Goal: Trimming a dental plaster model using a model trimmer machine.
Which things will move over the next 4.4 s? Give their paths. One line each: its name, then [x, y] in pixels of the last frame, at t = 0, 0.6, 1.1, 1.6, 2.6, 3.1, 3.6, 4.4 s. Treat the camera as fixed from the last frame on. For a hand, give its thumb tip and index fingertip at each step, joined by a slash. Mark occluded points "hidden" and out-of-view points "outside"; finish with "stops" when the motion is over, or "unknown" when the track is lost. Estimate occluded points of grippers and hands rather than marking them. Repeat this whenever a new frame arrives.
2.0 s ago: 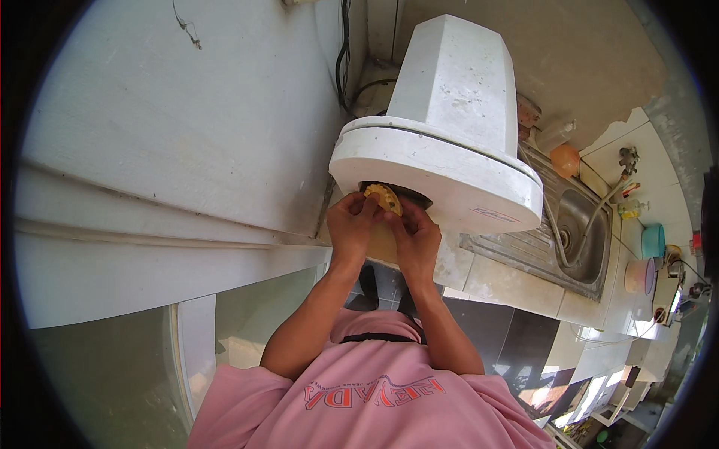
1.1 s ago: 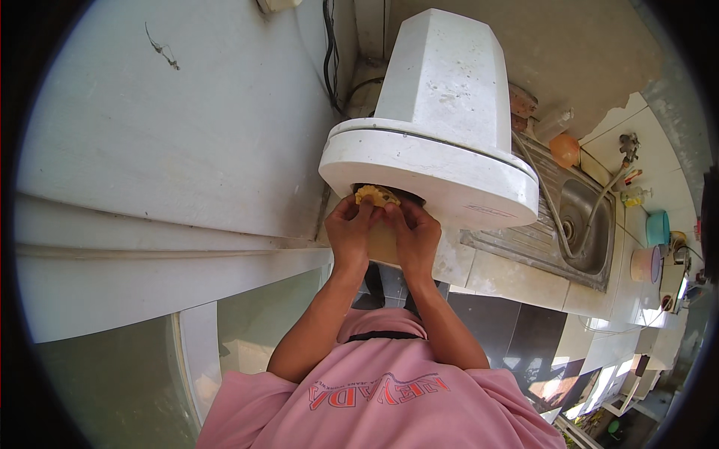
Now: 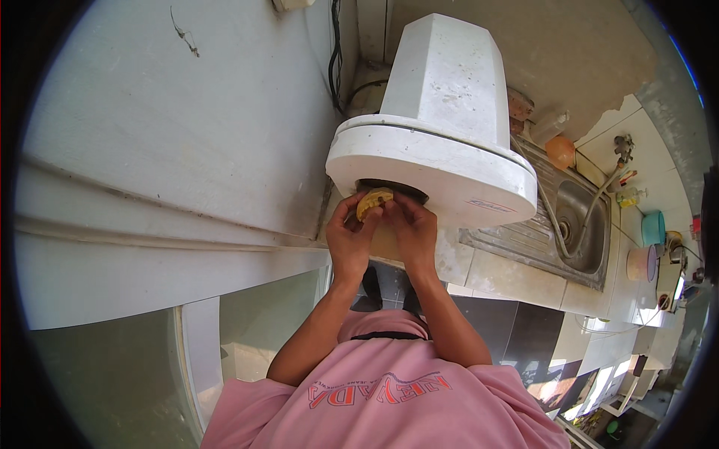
yellow dental plaster model: [373, 202] [377, 197] [380, 189] [381, 188] [384, 190] [383, 188] [383, 187] [384, 205]
left hand: [375, 209]/[367, 194] [370, 204]/[363, 195] [368, 190]/[369, 191] [365, 186]/[370, 191] [372, 191]/[371, 189] [370, 184]/[372, 187] [373, 187]/[373, 191] [380, 219]/[371, 199]
right hand: [392, 202]/[391, 196] [397, 201]/[393, 194] [397, 197]/[395, 195] [396, 195]/[393, 195] [404, 197]/[402, 195] [402, 190]/[399, 194] [402, 188]/[399, 195] [393, 211]/[386, 203]

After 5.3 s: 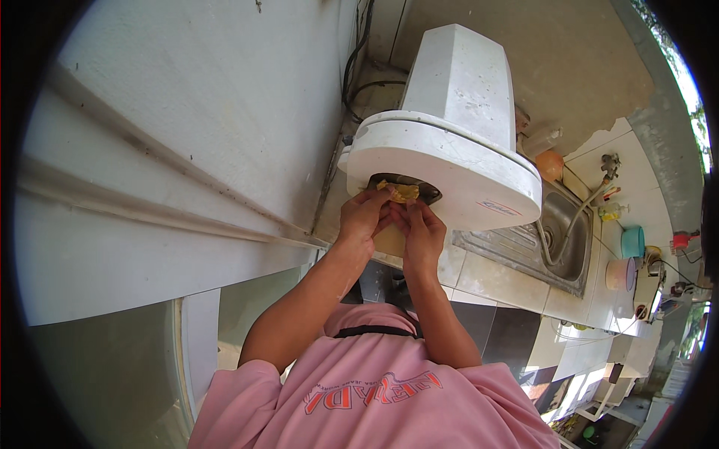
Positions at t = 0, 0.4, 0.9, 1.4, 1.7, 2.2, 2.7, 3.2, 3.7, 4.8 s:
yellow dental plaster model: [400, 192] [385, 194] [376, 192] [379, 190] [386, 196] [385, 206] [384, 207] [391, 194] [393, 189] [401, 208]
left hand: [391, 188]/[387, 191] [374, 194]/[373, 198] [367, 192]/[363, 194] [373, 192]/[367, 194] [375, 193]/[376, 193] [372, 197]/[385, 195] [391, 210]/[379, 201] [381, 190]/[378, 186] [380, 183]/[379, 186] [386, 220]/[378, 193]
right hand: [413, 200]/[404, 198] [401, 203]/[392, 198] [395, 198]/[384, 194] [398, 195]/[387, 192] [402, 203]/[395, 196] [385, 220]/[395, 192] [388, 222]/[402, 198] [404, 200]/[399, 201] [405, 195]/[400, 197] [412, 220]/[418, 193]

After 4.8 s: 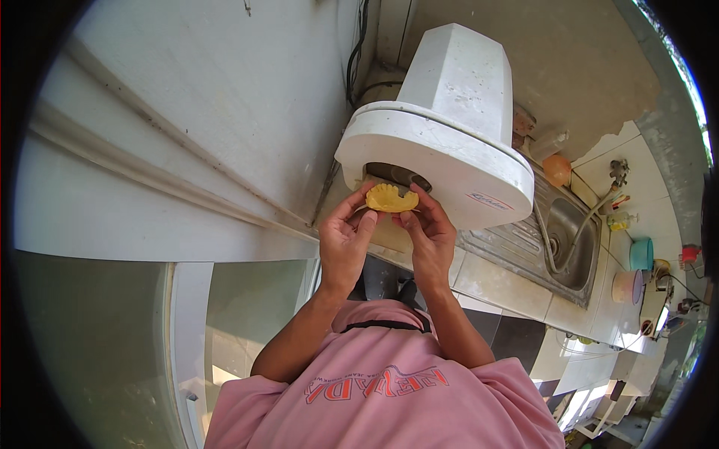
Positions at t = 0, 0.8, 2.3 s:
yellow dental plaster model: [391, 199] [506, 238] [506, 242]
left hand: [376, 210]/[372, 184] [307, 121]/[308, 108] [364, 106]/[367, 115]
right hand: [405, 213]/[412, 187] [509, 246]/[512, 237] [493, 269]/[493, 264]

